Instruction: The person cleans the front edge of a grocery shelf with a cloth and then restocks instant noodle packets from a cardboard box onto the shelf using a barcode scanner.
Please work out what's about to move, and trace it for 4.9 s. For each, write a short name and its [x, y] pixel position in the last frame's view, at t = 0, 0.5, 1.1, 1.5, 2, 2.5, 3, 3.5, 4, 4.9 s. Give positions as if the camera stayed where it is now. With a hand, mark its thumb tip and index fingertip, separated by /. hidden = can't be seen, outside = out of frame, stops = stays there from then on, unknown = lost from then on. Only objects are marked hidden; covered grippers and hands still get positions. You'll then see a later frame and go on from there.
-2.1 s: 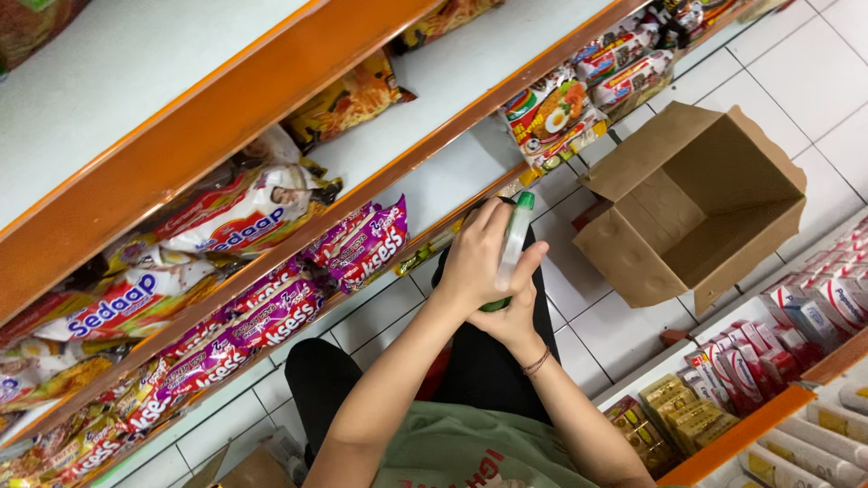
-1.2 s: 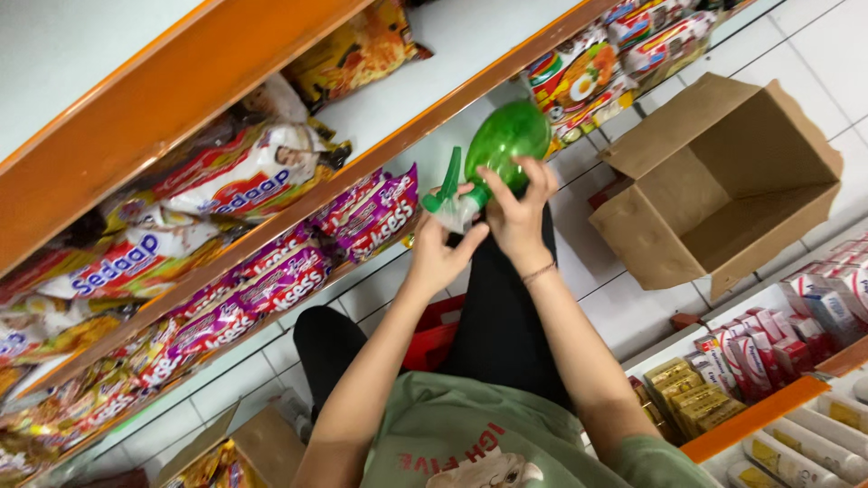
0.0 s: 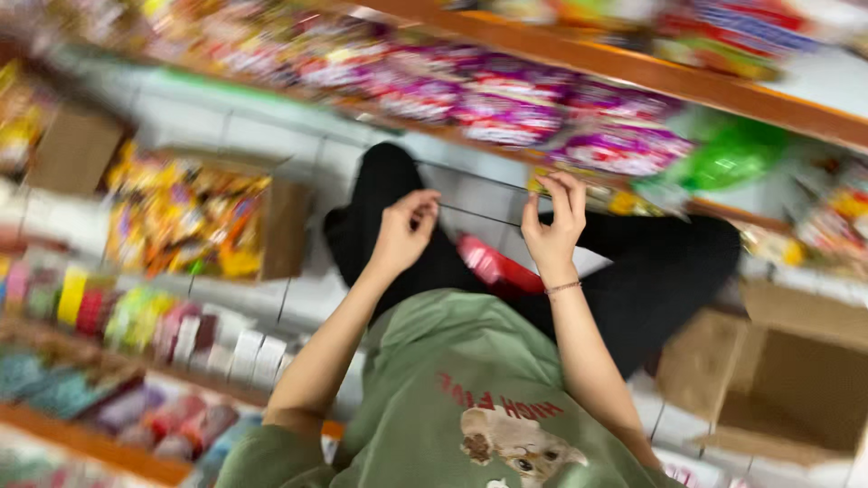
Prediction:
cardboard box of yellow noodle packets: [201, 214] [198, 266] [222, 250] [220, 246] [254, 256] [235, 276] [107, 326] stops
left hand: [433, 212]/[437, 195] [264, 305]/[253, 292] [297, 292]/[287, 279] [303, 277]/[303, 268] [348, 283]/[342, 268] [327, 296]/[322, 286] outside outside [14, 151]/outside outside
right hand: [535, 195]/[540, 178] [284, 281]/[266, 271] [308, 294]/[295, 283] [303, 285]/[292, 276] [305, 279]/[295, 270] [292, 269]/[277, 259] [254, 200]/[237, 184] [154, 152]/[119, 129] outside outside/[3, 2]

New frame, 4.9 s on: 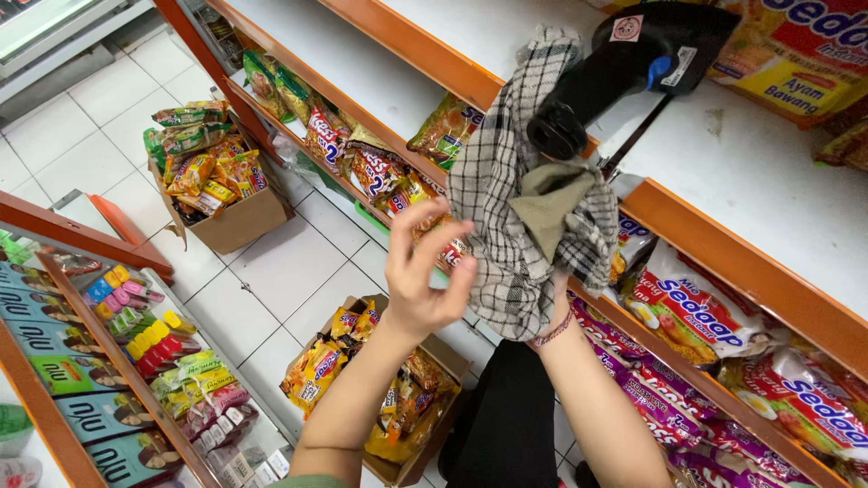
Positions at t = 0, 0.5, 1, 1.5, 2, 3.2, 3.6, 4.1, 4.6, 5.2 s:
checkered cloth: [522, 224] [541, 298] [499, 332] [458, 397] [433, 400] [395, 374] [491, 378] stops
olive green cloth: [549, 201] [541, 271] [518, 305] [480, 347] [458, 359] [355, 352] [402, 352] [563, 351] [612, 300] outside
black barcode scanner: [631, 65] [640, 77] [529, 170] [345, 329] [374, 338] [359, 325] stops
left hand: [475, 259]/[468, 229] [607, 182]/[594, 113] [424, 213]/[403, 193] [302, 355]/[308, 354] [351, 371]/[361, 372] [351, 359]/[348, 361] [361, 351]/[365, 350] [496, 338]/[486, 296] [602, 308]/[589, 259] outside
right hand: [555, 228]/[495, 218] [562, 264]/[514, 241] [520, 298]/[482, 285] [489, 356]/[462, 346] [474, 366]/[448, 363] [425, 370]/[423, 363] [449, 333]/[429, 325] [554, 366]/[561, 343] [674, 400]/[655, 379] [797, 417]/[773, 393]

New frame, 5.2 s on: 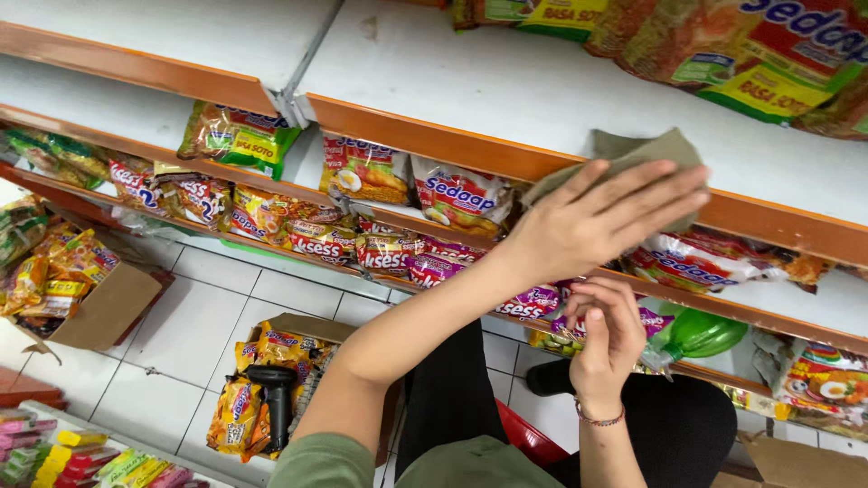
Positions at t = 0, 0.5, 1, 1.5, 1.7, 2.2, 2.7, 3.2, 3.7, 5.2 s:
olive green cloth: [631, 176] [346, 109] [470, 140] [500, 144] [627, 171] outside outside outside [844, 252] [550, 179]
left hand: [635, 215]/[683, 195] [367, 149]/[380, 111] [473, 173]/[506, 158] [500, 195]/[538, 179] [610, 226]/[665, 208] [846, 305]/outside outside outside [812, 290]/outside [533, 239]/[587, 186]
right hand: [592, 303]/[577, 288] [583, 250]/[598, 217] [569, 216]/[599, 164] [612, 252]/[632, 202] [700, 299]/[713, 256] outside outside outside outside [726, 282]/[732, 264]

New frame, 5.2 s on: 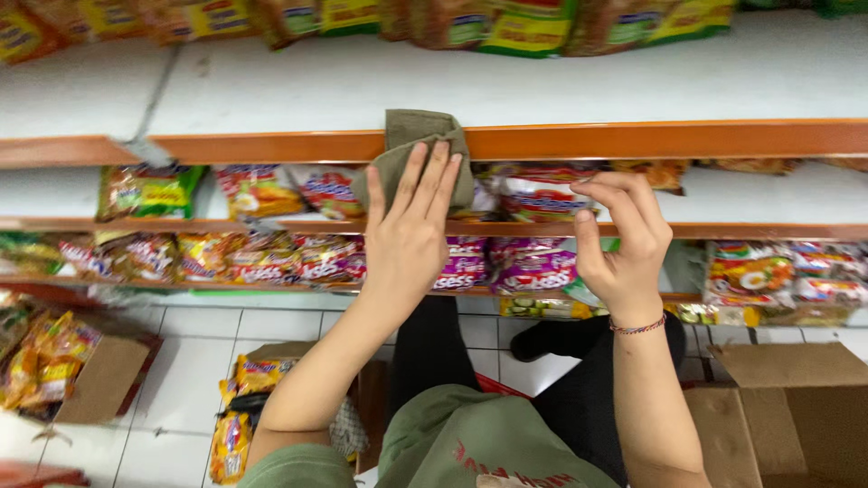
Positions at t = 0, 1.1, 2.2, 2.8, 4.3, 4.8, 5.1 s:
olive green cloth: [418, 156] [187, 156] [252, 160] [316, 167] outside [857, 147] outside
left hand: [424, 213]/[449, 153] [219, 191]/[175, 149] [259, 176]/[260, 149] [330, 181]/[331, 154] outside [793, 205]/outside [843, 206]/outside
right hand: [582, 205]/[580, 188] [484, 178]/[478, 145] [495, 205]/[495, 177] [487, 207]/[488, 181] [796, 320]/[841, 310] [785, 302]/[813, 296] [795, 306]/[823, 300]

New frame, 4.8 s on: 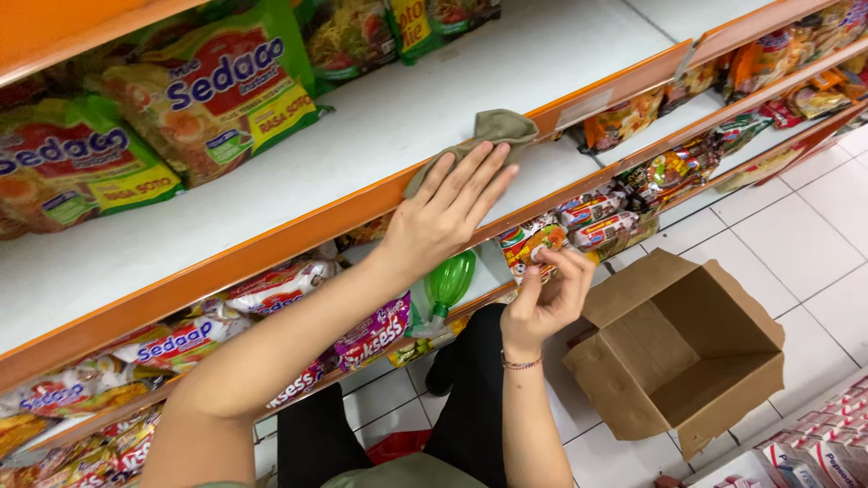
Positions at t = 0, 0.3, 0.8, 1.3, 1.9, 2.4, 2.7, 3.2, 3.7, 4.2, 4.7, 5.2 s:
olive green cloth: [481, 146] [505, 128] [609, 86] [347, 234] outside outside [109, 481] [175, 449] [299, 355] [387, 297] [486, 224] [564, 177]
left hand: [480, 202]/[508, 159] [515, 179]/[541, 131] [614, 135]/[641, 86] [366, 269]/[380, 221] [58, 473]/[18, 438] outside [159, 467]/[88, 487] [214, 441]/[168, 442] [308, 373]/[315, 346] [390, 312]/[401, 287] [474, 251]/[503, 223] [555, 211]/[578, 177]
right hand: [535, 265]/[542, 253] [547, 259]/[555, 247] [555, 256]/[562, 243] [443, 271]/[441, 258] [216, 413]/[195, 407] [210, 465]/[190, 463] [306, 423]/[294, 417] [340, 422]/[329, 416] [366, 404]/[356, 397] [421, 363]/[415, 354] [502, 337]/[500, 328] [536, 319]/[533, 308]

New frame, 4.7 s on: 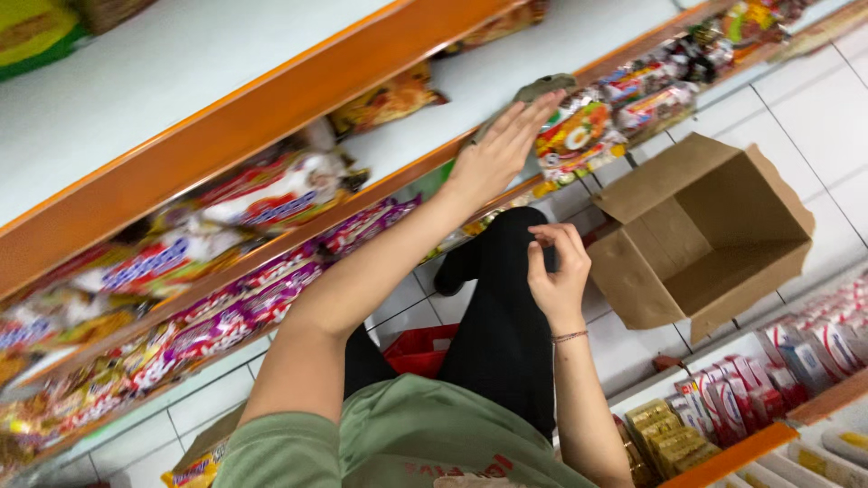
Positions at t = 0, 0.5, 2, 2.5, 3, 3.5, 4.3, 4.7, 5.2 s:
olive green cloth: [532, 100] [641, 41] [280, 247] [107, 369] [76, 410] [209, 344] [175, 358] [170, 359] [332, 251]
left hand: [512, 138]/[555, 99] [619, 91]/[662, 40] [296, 269]/[302, 236] [142, 373]/[122, 350] [120, 422]/[54, 415] [242, 352]/[220, 318] [194, 365]/[178, 341] [207, 364]/[182, 333] [366, 269]/[348, 224]
right hand: [536, 241]/[535, 231] [574, 224]/[574, 211] [356, 263]/[342, 254] [259, 332]/[237, 320] [266, 329]/[235, 286] [290, 339]/[259, 310] [290, 341]/[257, 313] [277, 342]/[244, 313] [393, 259]/[389, 223]

